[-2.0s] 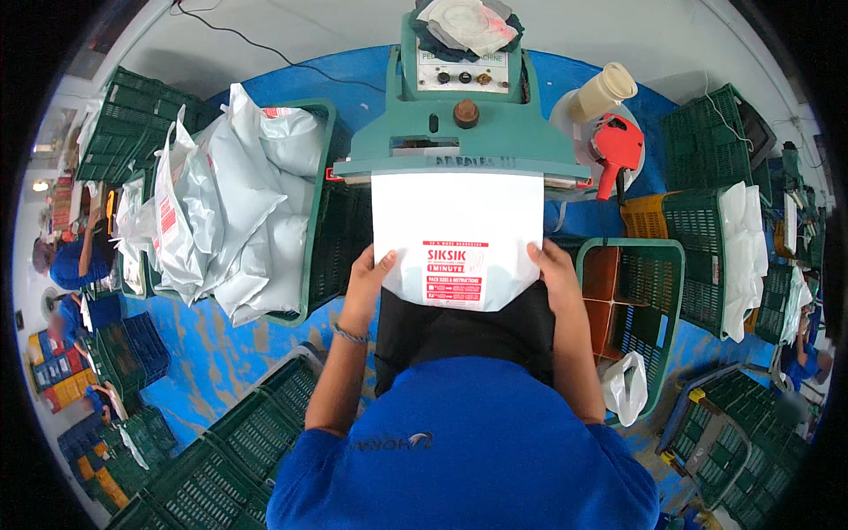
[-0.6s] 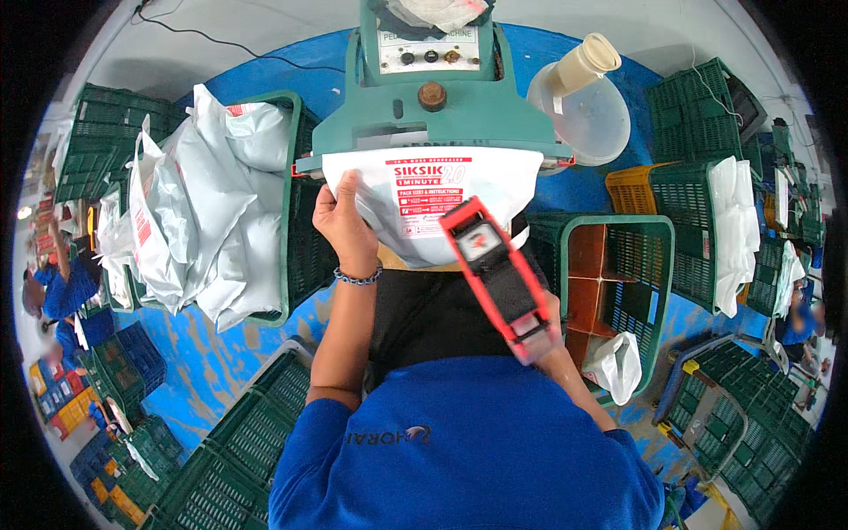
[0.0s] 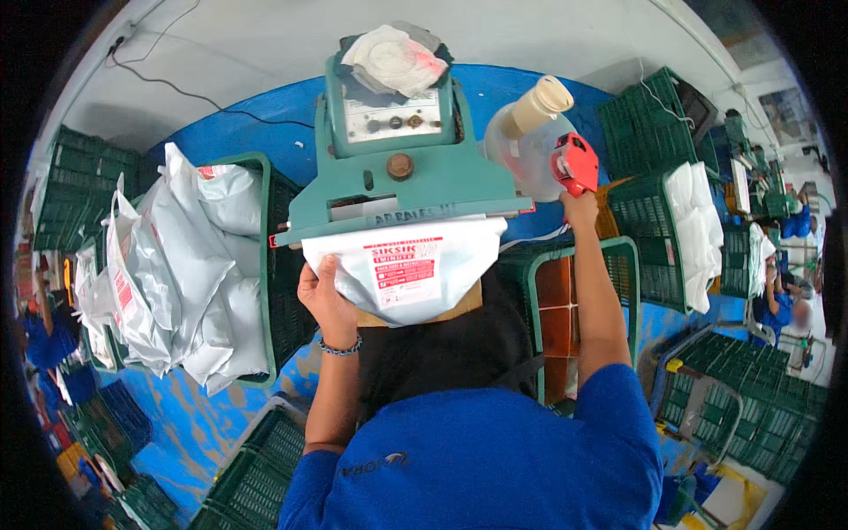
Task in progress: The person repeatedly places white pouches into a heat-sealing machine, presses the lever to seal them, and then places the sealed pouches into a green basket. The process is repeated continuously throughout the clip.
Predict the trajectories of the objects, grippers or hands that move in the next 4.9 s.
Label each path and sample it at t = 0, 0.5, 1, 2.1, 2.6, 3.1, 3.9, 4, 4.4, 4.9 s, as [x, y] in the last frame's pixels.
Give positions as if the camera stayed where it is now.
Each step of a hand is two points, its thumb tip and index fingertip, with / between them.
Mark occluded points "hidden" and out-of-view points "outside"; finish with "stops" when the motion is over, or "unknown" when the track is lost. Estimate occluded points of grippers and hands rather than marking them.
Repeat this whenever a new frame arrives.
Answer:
white pouch with red print: [404, 269] [406, 272] [411, 273] [408, 277] [411, 285] [417, 297] [413, 320] [411, 316] [414, 311] [417, 312]
red label gun: [575, 163] [556, 156] stops
left hand: [331, 256]/[329, 248] [408, 316]/[377, 286] [413, 309]/[378, 283] [415, 316]/[371, 284] [406, 312]/[374, 288] [406, 309]/[377, 284] [294, 244]/[295, 221] [302, 231]/[303, 216] [286, 256]/[314, 236] [297, 244]/[343, 224]
right hand: [564, 196]/[582, 192] [473, 290]/[497, 252] [441, 302]/[463, 265] [433, 312]/[452, 266] [447, 308]/[464, 262] [490, 204]/[487, 181] [484, 237]/[474, 231] [484, 237]/[473, 232] [510, 201]/[465, 211] [528, 196]/[466, 200]

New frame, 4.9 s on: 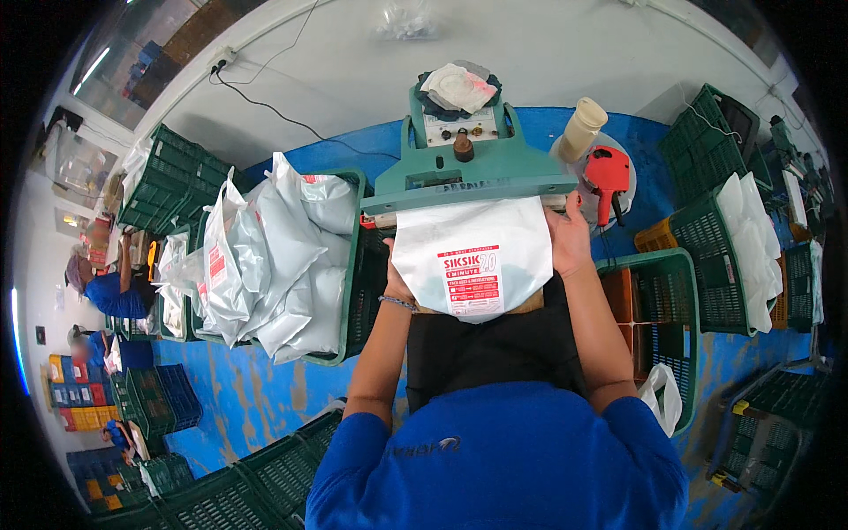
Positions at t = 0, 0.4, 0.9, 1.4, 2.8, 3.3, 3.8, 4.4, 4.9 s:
white pouch with red print: [472, 258] [475, 258] [475, 258] [474, 257] [220, 262] [210, 273] stops
white pouch with red print: [661, 396] [661, 396] [661, 396] [661, 396] [661, 396] [676, 406] [762, 424] [511, 273] [484, 281]
right hand: [573, 193]/[523, 200] [573, 199]/[513, 203] [563, 202]/[516, 204] [548, 206]/[511, 203] [586, 348]/[593, 339] [684, 395]/[683, 397] [762, 378]/[759, 395] [546, 257]/[557, 256] [605, 204]/[589, 196]

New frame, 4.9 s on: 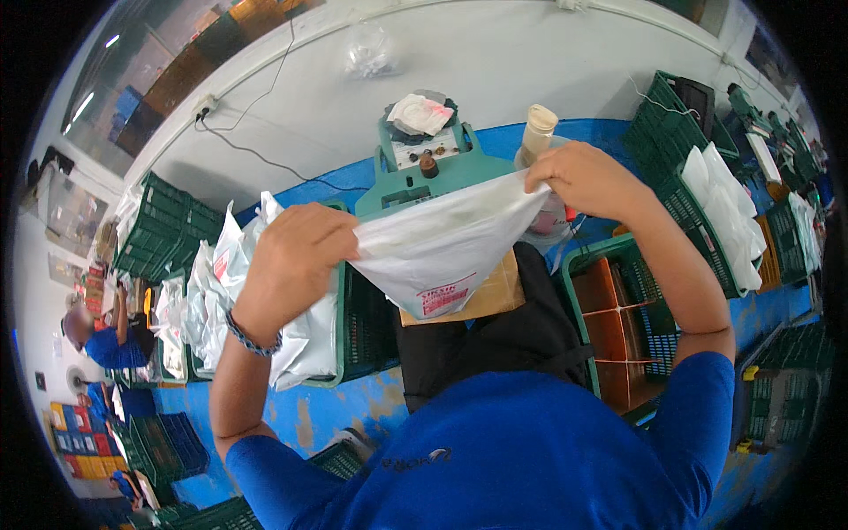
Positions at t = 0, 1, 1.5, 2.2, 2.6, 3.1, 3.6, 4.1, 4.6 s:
white pouch with red print: [444, 248] [441, 233] [443, 209] [461, 271] [462, 267] [464, 272] [466, 280] [453, 249] [453, 249]
red label gun: [568, 171] [568, 171] [568, 171] [568, 171] [568, 171] [568, 171] [568, 171] [564, 170] [589, 175]
left hand: [344, 254]/[341, 251] [375, 210]/[368, 194] [371, 230]/[375, 237] [407, 276]/[408, 275] [392, 248]/[398, 253] [388, 240]/[394, 243] [390, 253]/[398, 257] [387, 237]/[387, 238] [386, 229]/[389, 231]
right hand: [552, 185]/[537, 182] [519, 188]/[523, 172] [542, 199]/[534, 194] [508, 247]/[503, 251] [511, 217]/[512, 227] [507, 206]/[509, 209] [517, 224]/[516, 229] [550, 196]/[553, 198] [579, 206]/[582, 205]

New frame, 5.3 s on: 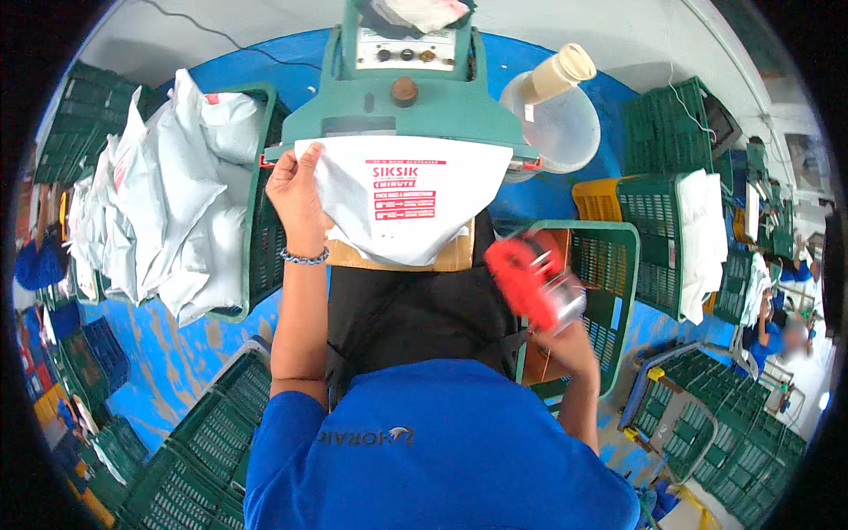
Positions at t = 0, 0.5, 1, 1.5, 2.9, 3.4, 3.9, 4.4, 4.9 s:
white pouch with red print: [404, 196] [397, 204] [378, 193] [370, 189] [321, 275] [355, 215] [383, 202] [400, 212] [400, 212]
red label gun: [534, 278] [571, 119] stops
green crate with dividers: [583, 305] [583, 305] [583, 305] [606, 337] [615, 444] stops
green crate of white pouches: [673, 245] [673, 245] [673, 245] [673, 245] [672, 229] [646, 247] [587, 282] [590, 292] [590, 292]
left hand: [312, 147]/[313, 151] [338, 219]/[304, 198] [358, 239]/[321, 215] [345, 230]/[315, 212] [307, 289]/[295, 284] [327, 260]/[309, 245] [361, 251]/[324, 221] [381, 263]/[358, 230] [380, 252]/[352, 219]
right hand: [532, 324]/[536, 304] [551, 150]/[580, 151] [545, 224]/[545, 223] [538, 273]/[543, 280] [668, 258]/[671, 256] [624, 266]/[625, 267] [531, 306]/[537, 300] [530, 232]/[525, 227] [503, 201]/[511, 174]

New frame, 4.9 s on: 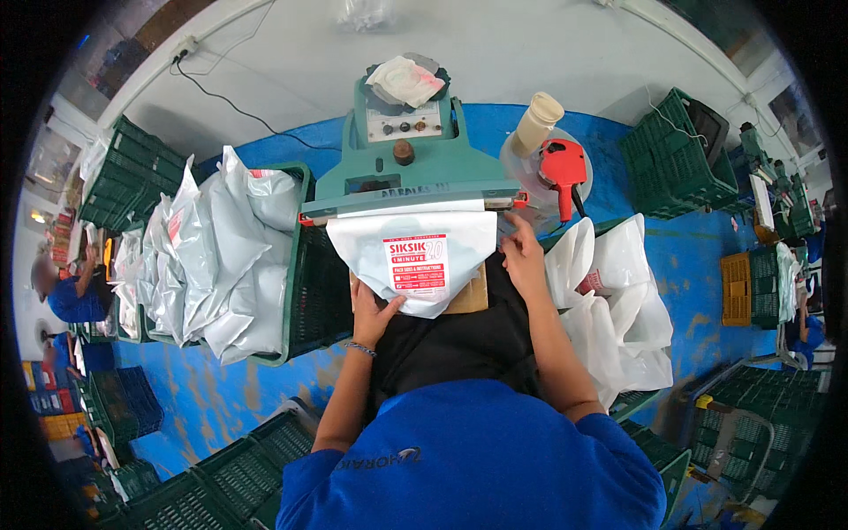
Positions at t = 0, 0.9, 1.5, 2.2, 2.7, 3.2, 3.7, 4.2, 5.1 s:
white pouch with red print: [415, 256] [415, 257] [416, 256] [419, 256] [426, 268] [147, 251] [157, 262] stops
white pouch with red print: [570, 261] [570, 261] [570, 261] [570, 261] [570, 261] [570, 261] [570, 261] [557, 267] [633, 261]
left hand: [405, 299]/[379, 272] [381, 294]/[364, 264] [337, 214]/[350, 206] [346, 248]/[354, 218] [354, 288]/[349, 278] [123, 253]/[103, 272] [321, 243]/[322, 233] [533, 249]/[534, 251] [614, 227]/[580, 151]
right hand: [504, 241]/[507, 217] [499, 227]/[478, 223] [486, 236]/[475, 231] [497, 226]/[477, 220] [504, 219]/[494, 205] [507, 284]/[499, 281] [529, 312]/[532, 296] [617, 292]/[610, 274] [612, 180]/[632, 191]

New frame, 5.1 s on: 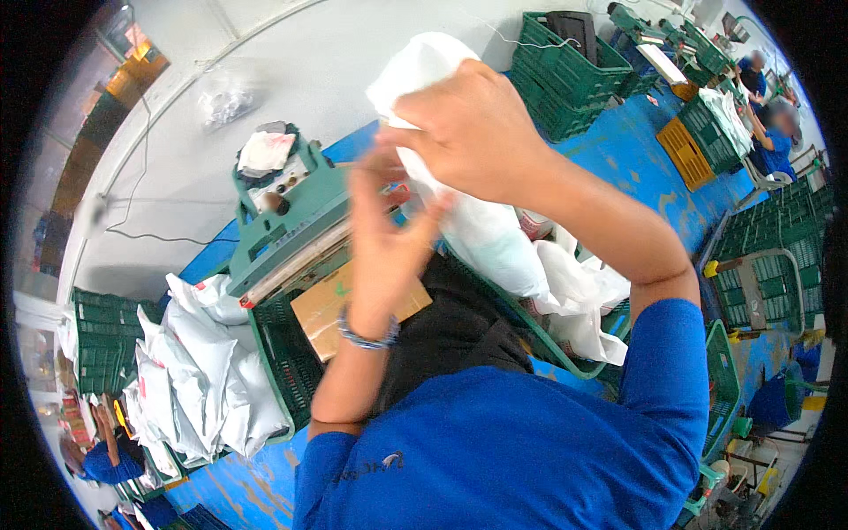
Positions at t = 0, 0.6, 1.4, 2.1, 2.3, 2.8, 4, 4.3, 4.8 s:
white pouch with red print: [464, 192] [309, 263] [279, 299] [316, 267] [317, 257] [322, 253] [350, 294] stops
left hand: [436, 176]/[372, 136] [262, 256]/[258, 246] [222, 348]/[203, 347] [247, 278]/[245, 263] [244, 280]/[254, 275] [263, 298]/[269, 286] [300, 315]/[311, 318] [290, 314]/[298, 313] [279, 294]/[287, 296]
right hand: [389, 143]/[425, 136] [354, 256]/[343, 234] [354, 179]/[338, 182] [372, 189]/[380, 143] [385, 212]/[383, 183] [410, 213]/[403, 212] [395, 258]/[396, 266] [397, 250]/[394, 255] [386, 235]/[390, 242]

